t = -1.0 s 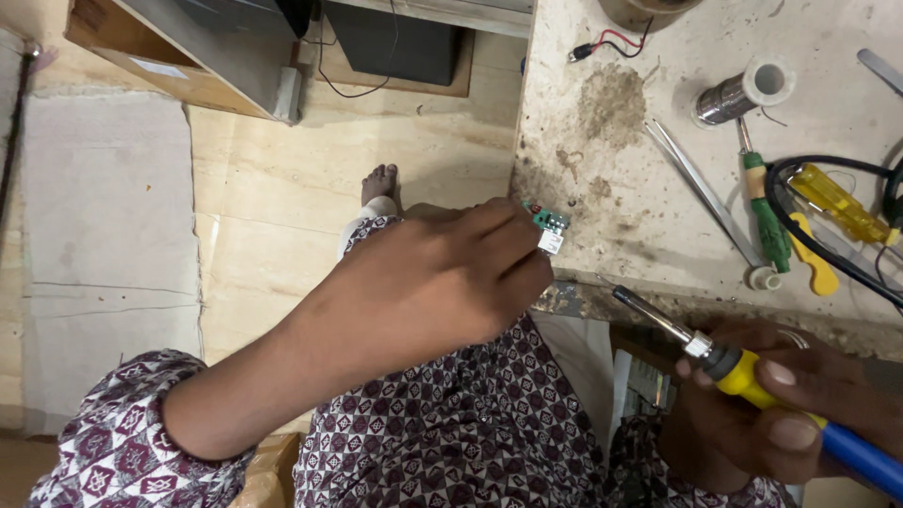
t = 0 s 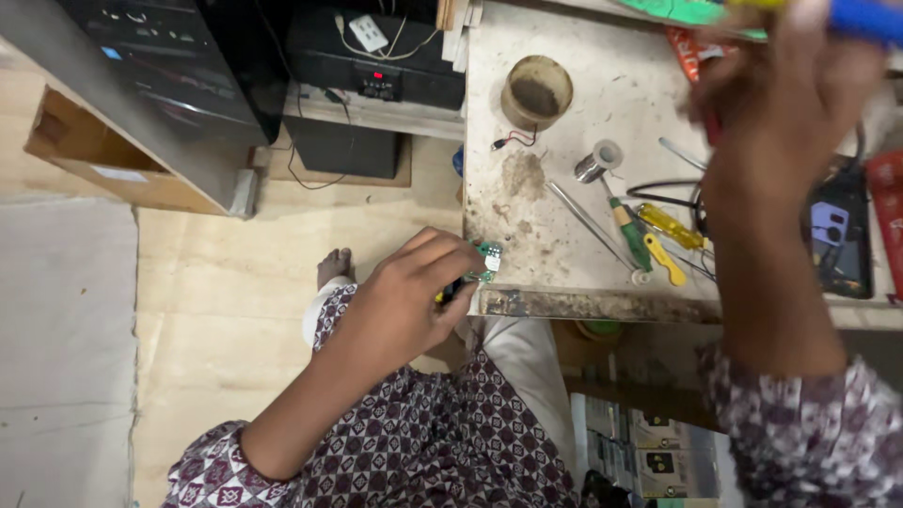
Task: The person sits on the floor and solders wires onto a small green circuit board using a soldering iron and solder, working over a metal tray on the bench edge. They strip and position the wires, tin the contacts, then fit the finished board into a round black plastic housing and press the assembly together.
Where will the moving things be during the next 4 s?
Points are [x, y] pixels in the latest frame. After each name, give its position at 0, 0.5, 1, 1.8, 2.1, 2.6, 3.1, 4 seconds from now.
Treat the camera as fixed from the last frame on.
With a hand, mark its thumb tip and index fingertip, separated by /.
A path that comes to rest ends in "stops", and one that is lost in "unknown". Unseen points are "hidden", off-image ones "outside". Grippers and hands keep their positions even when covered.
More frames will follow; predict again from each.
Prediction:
small green circuit board: [487, 261] [492, 258] [490, 265] [483, 260] [484, 261] [480, 261] [472, 259] [417, 310]
round black plastic housing: [453, 289] [460, 288] [456, 292] [442, 272] [453, 277] [451, 274] [449, 273] [404, 320]
left hand: [470, 291]/[475, 267] [478, 292]/[487, 262] [483, 289]/[489, 246] [445, 298]/[411, 225] [453, 330]/[428, 230] [457, 317]/[440, 230] [446, 302]/[439, 227] [351, 337]/[416, 291]
right hand: [802, 42]/[786, 32] outside outside [495, 287]/[492, 237] [495, 288]/[493, 240] [484, 289]/[482, 238] [483, 278]/[478, 235] [439, 332]/[433, 282]

